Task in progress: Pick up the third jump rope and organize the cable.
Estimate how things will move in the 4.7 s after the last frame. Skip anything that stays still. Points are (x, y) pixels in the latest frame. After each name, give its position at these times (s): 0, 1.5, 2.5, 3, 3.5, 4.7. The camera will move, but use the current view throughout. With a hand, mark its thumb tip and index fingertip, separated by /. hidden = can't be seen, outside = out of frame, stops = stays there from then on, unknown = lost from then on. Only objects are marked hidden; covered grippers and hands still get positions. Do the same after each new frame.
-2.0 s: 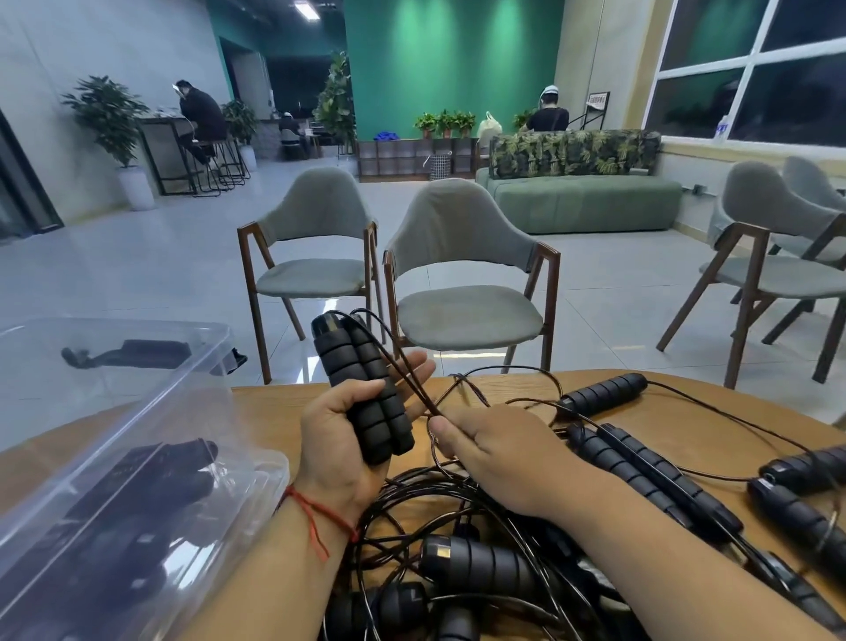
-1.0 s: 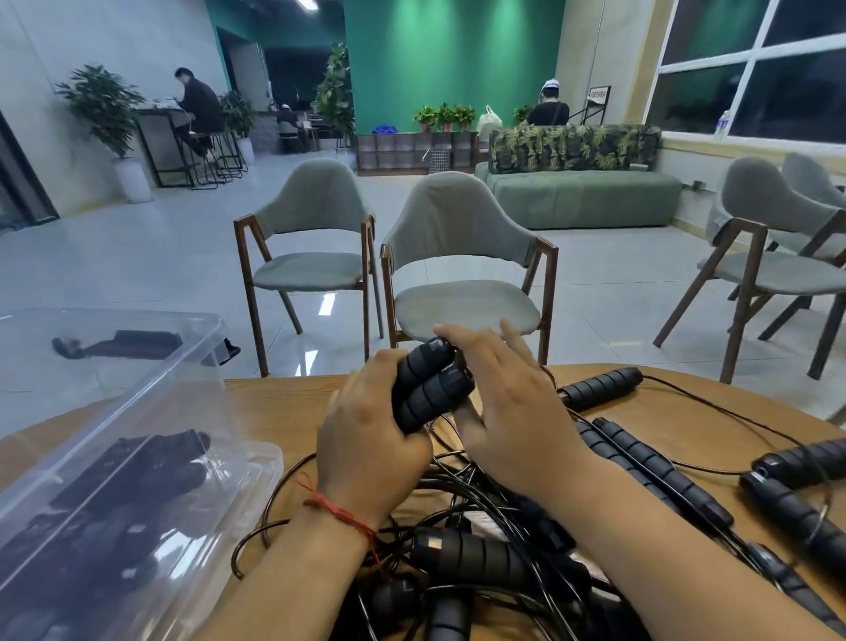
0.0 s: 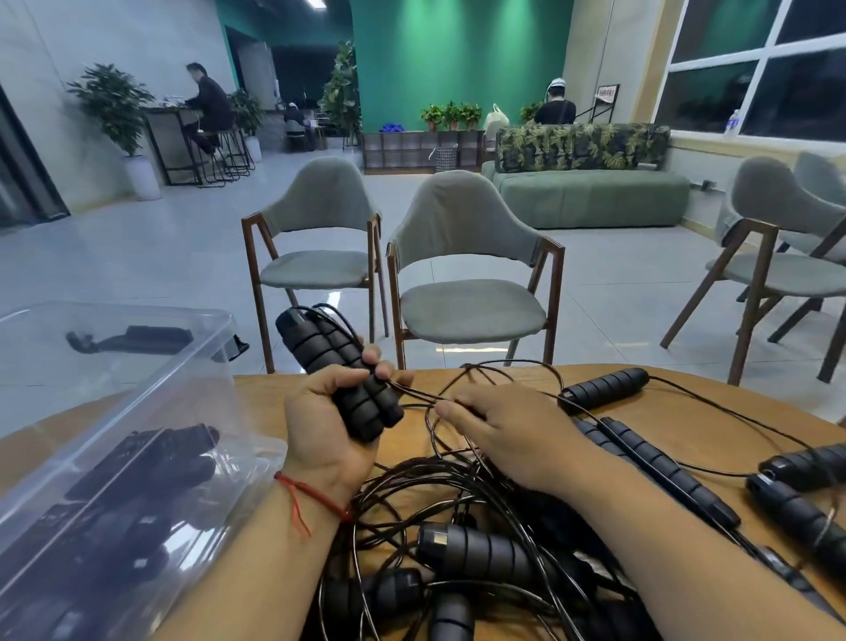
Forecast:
black jump rope with foam handles: (340, 371) (475, 429) (395, 387) (406, 385) (440, 370) (399, 363)
left hand: (372, 373)/(371, 343) (468, 428)/(485, 423) (376, 368)/(410, 387) (382, 381)/(406, 381) (460, 402)/(439, 334) (438, 387)/(397, 343)
right hand: (440, 401)/(459, 431) (459, 380)/(481, 392) (431, 412)/(442, 439) (409, 410)/(422, 449) (456, 356)/(441, 403) (440, 404)/(431, 401)

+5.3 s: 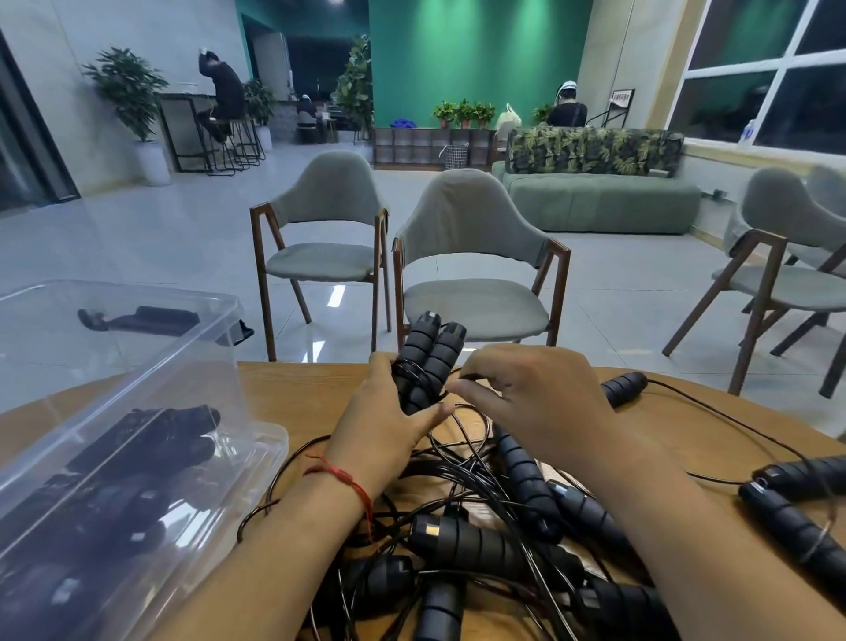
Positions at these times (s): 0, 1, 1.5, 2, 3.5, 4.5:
black jump rope with foam handles: (420, 373) (452, 406) (464, 420) (456, 413) (403, 367) (431, 393)
left hand: (454, 405)/(411, 358) (482, 437)/(440, 374) (482, 450)/(469, 374) (463, 434)/(443, 355) (433, 364)/(413, 356) (460, 402)/(429, 368)
right hand: (451, 377)/(467, 387) (452, 369)/(464, 371) (450, 383)/(490, 383) (434, 371)/(477, 377) (445, 362)/(458, 394) (460, 364)/(466, 355)

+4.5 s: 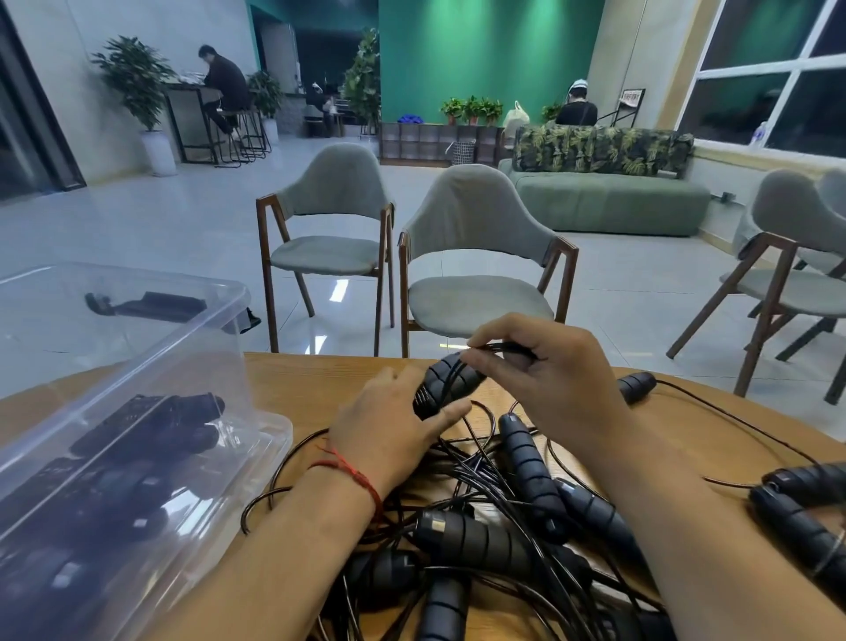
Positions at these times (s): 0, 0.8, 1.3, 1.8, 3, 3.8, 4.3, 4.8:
black jump rope with foam handles: (439, 387) (488, 422) (426, 348) (393, 339) (422, 368) (470, 420) (474, 412) (393, 341)
left hand: (468, 397)/(437, 362) (515, 459)/(496, 364) (432, 346)/(437, 335) (391, 323)/(395, 332) (434, 394)/(410, 361) (503, 443)/(489, 373) (490, 420)/(486, 368) (365, 320)/(409, 343)
right hand: (469, 358)/(476, 349) (491, 374)/(492, 386) (461, 361)/(448, 373) (461, 365)/(461, 383) (434, 390)/(445, 401) (490, 370)/(492, 370) (489, 387)/(487, 393) (462, 369)/(452, 362)

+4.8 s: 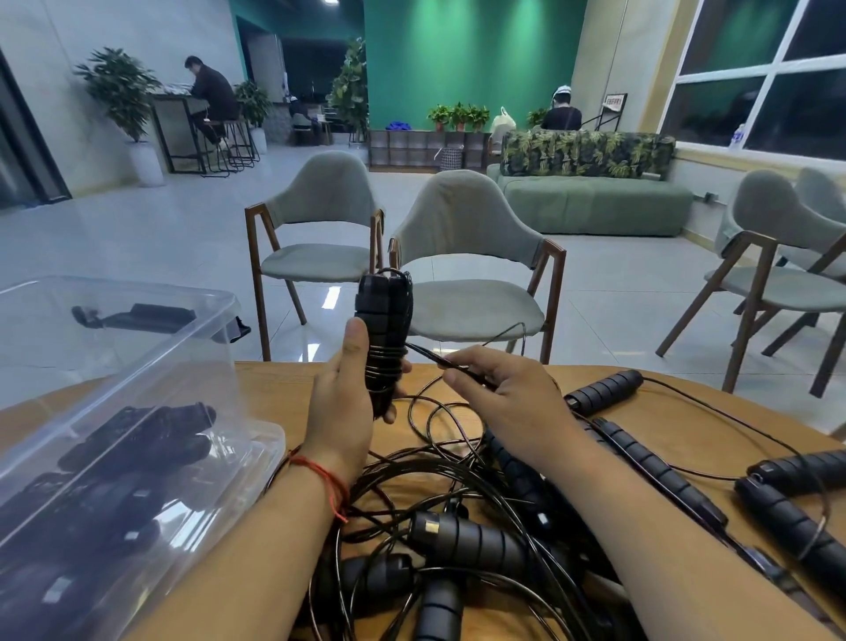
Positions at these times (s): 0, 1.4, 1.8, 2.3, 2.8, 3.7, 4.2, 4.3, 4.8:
black jump rope with foam handles: (383, 346) (431, 387) (458, 404) (467, 418) (447, 381) (413, 345) (444, 348) stops
left hand: (354, 326)/(399, 347) (457, 379)/(445, 364) (473, 399)/(469, 380) (470, 408)/(469, 374) (428, 366)/(451, 348) (433, 353)/(398, 318) (421, 350)/(416, 318) (377, 324)/(403, 326) (409, 343)/(443, 350)
right hand: (452, 372)/(442, 366) (455, 352)/(462, 361) (461, 354)/(480, 360) (475, 366)/(475, 377) (462, 373)/(460, 370) (445, 363)/(431, 367) (472, 334)/(455, 347) (475, 337)/(460, 356) (478, 330)/(457, 345)

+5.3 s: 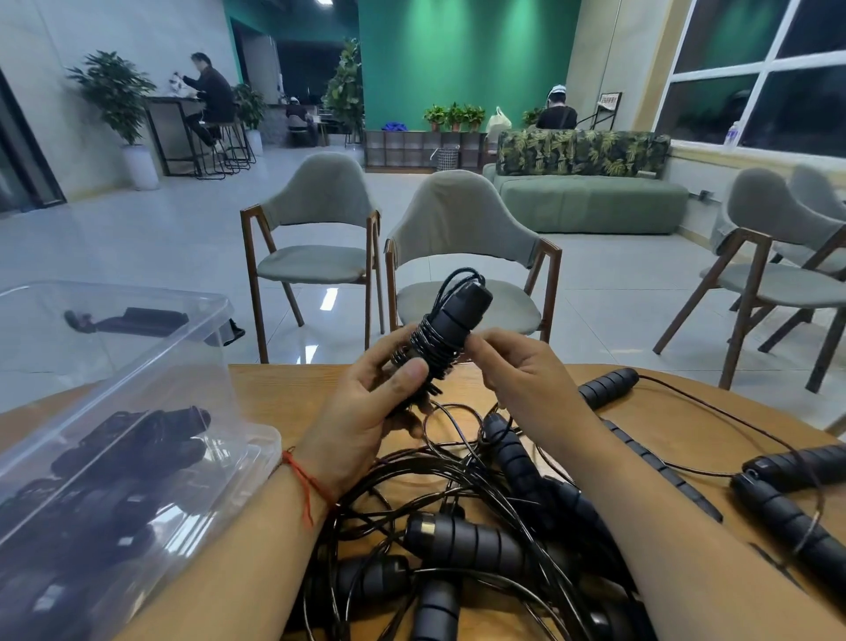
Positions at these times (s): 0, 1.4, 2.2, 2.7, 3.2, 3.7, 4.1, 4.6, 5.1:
black jump rope with foam handles: (435, 342) (426, 367) (484, 436) (470, 398) (425, 343) (419, 327) (424, 326) (434, 321) (373, 231)
left hand: (424, 367)/(428, 331) (421, 398)/(418, 335) (459, 457)/(487, 388) (443, 420)/(475, 364) (398, 350)/(439, 357) (383, 327)/(427, 335) (404, 344)/(429, 330) (434, 342)/(428, 321) (383, 226)/(391, 222)
right hand: (473, 334)/(456, 357) (465, 365)/(458, 369) (481, 372)/(492, 376) (479, 334)/(468, 367) (453, 342)/(441, 383) (459, 345)/(435, 341) (416, 368)/(434, 325) (431, 362)/(459, 294) (385, 288)/(435, 195)

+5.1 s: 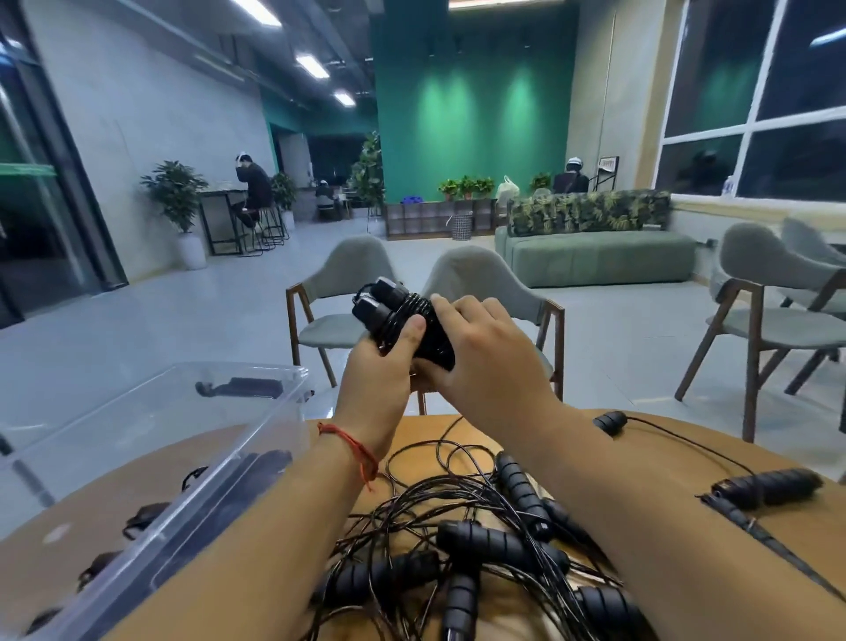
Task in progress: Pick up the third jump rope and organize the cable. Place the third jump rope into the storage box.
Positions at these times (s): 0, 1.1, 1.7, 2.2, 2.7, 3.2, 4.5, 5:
black jump rope with foam handles: (407, 324) (36, 401) (191, 475) (205, 476) (213, 478) (206, 483) hidden hidden
left hand: (414, 322)/(418, 317) outside (51, 470)/(91, 427) (65, 474)/(96, 432) (90, 474)/(99, 428) (96, 472)/(99, 426) (398, 414)/(399, 378) (421, 492)/(415, 497)
right hand: (416, 359)/(445, 298) outside/(89, 383) (195, 490)/(205, 435) (198, 501)/(222, 444) (208, 474)/(225, 444) (197, 475)/(214, 446) (444, 404)/(446, 378) (510, 485)/(511, 481)

